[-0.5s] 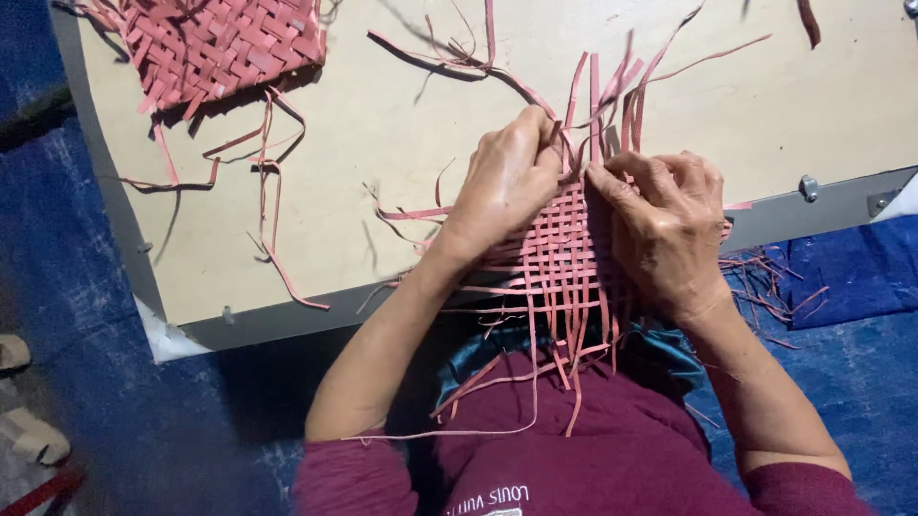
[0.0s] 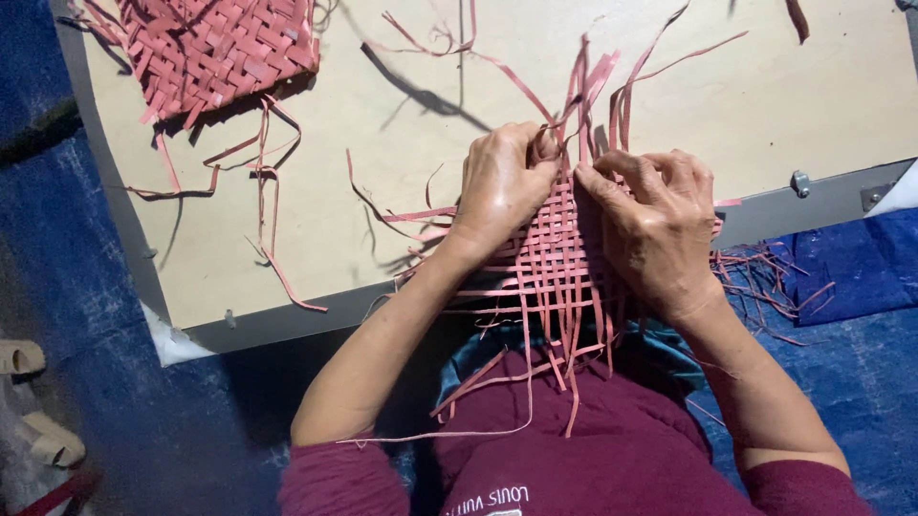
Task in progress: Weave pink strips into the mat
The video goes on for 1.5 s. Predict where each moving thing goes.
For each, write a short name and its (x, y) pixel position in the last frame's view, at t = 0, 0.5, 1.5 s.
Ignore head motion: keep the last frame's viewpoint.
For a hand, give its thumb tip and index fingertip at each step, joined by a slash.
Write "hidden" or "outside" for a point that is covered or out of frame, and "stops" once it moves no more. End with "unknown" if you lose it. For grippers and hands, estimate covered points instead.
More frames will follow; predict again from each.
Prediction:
long pink weaving strip: (502, 66) (503, 85) (506, 87)
left hand: (559, 160)/(551, 168) (537, 170)/(535, 148) (568, 199)/(555, 177)

